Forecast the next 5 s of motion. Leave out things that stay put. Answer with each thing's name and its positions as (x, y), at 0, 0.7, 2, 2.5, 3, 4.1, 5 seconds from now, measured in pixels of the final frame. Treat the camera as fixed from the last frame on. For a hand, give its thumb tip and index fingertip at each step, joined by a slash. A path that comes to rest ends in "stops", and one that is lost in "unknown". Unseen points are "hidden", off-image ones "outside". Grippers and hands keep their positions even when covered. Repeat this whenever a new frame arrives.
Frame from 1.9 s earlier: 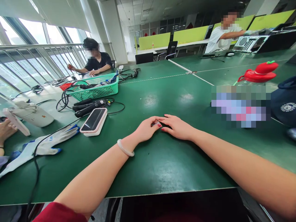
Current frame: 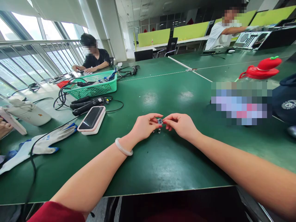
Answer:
small circuit board: (160, 121) (161, 122) (152, 119) (154, 121) (155, 123) (153, 121) (153, 121)
left hand: (160, 126)/(162, 117) (162, 127)/(164, 118) (151, 122)/(155, 116) (156, 124)/(154, 120) (157, 126)/(155, 121) (155, 125)/(152, 121) (154, 124)/(151, 120)
right hand: (164, 121)/(163, 123) (163, 122)/(165, 126) (167, 125)/(170, 127) (167, 124)/(166, 127) (167, 123)/(167, 126) (160, 130)/(158, 129) (156, 127)/(157, 129)

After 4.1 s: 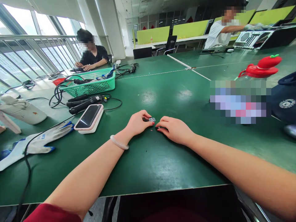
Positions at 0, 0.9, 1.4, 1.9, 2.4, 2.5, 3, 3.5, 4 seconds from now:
small circuit board: (152, 120) (152, 120) (155, 122) (148, 113) (154, 119) (155, 120) (156, 121) (156, 121) (153, 118)
left hand: (154, 123)/(150, 119) (153, 123)/(150, 119) (159, 128)/(153, 122) (152, 115)/(147, 113) (157, 124)/(151, 119) (157, 125)/(151, 120) (158, 125)/(153, 122) (159, 128)/(152, 122) (156, 123)/(150, 118)
right hand: (159, 129)/(157, 128) (155, 125)/(156, 128) (158, 121)/(157, 123) (156, 129)/(155, 127) (161, 122)/(157, 122) (161, 123)/(158, 121) (162, 122)/(158, 120) (161, 122)/(158, 121) (159, 130)/(162, 129)

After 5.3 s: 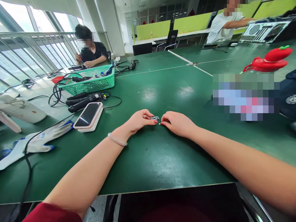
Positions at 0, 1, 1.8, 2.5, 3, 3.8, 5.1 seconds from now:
small circuit board: hidden hidden hidden hidden hidden (154, 116) (160, 119)
left hand: (157, 124)/(152, 117) (159, 128)/(153, 121) (158, 125)/(155, 119) (132, 112)/(136, 110) (116, 114)/(117, 113) (158, 117)/(160, 113) (161, 124)/(162, 116)
right hand: (162, 122)/(164, 125) (163, 119)/(162, 122) (160, 122)/(160, 120) (162, 118)/(165, 122) (165, 118)/(165, 121) (159, 126)/(157, 123) (161, 117)/(162, 121)

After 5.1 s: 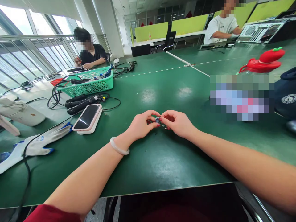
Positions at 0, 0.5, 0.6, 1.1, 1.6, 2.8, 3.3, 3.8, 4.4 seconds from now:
small circuit board: (158, 120) (153, 119) (152, 119) (153, 121) (155, 123) (156, 123) (152, 120) (149, 117) (149, 122)
left hand: (159, 125)/(160, 117) (154, 123)/(158, 117) (153, 123)/(157, 118) (155, 124)/(155, 120) (157, 128)/(157, 120) (159, 128)/(155, 122) (153, 122)/(152, 125) (147, 118)/(147, 118) (150, 124)/(149, 121)
right hand: (160, 118)/(161, 122) (161, 122)/(162, 125) (160, 124)/(162, 126) (160, 123)/(160, 125) (159, 123)/(159, 126) (159, 123)/(159, 125) (162, 123)/(160, 124) (161, 125)/(159, 125) (154, 127)/(155, 128)

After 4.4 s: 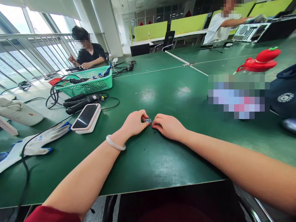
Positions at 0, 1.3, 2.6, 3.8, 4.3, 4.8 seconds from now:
small circuit board: (148, 121) (152, 122) (154, 120) (153, 118) (154, 120) (154, 121)
left hand: (148, 123)/(147, 121) (156, 127)/(150, 121) (158, 125)/(150, 120) (157, 122)/(150, 118) (157, 124)/(152, 119) (157, 126)/(152, 120)
right hand: (153, 126)/(153, 127) (156, 121)/(155, 123) (159, 118)/(156, 120) (163, 115)/(160, 117) (164, 124)/(164, 127) (165, 125)/(164, 125)

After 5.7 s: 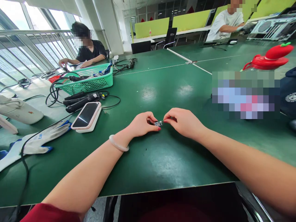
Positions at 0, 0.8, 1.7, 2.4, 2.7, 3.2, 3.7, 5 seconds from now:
left hand: (161, 130)/(154, 123) (160, 127)/(154, 120) (125, 111)/(128, 107) (116, 112)/(117, 111) (116, 107)/(119, 106) (160, 115)/(164, 114) (150, 114)/(153, 114) (154, 121)/(157, 113)
right hand: (167, 119)/(165, 123) (163, 122)/(160, 120) (161, 120)/(163, 120) (163, 119)/(164, 122) (163, 119)/(163, 123) (158, 125)/(156, 122) (155, 127)/(153, 124) (162, 119)/(160, 121)

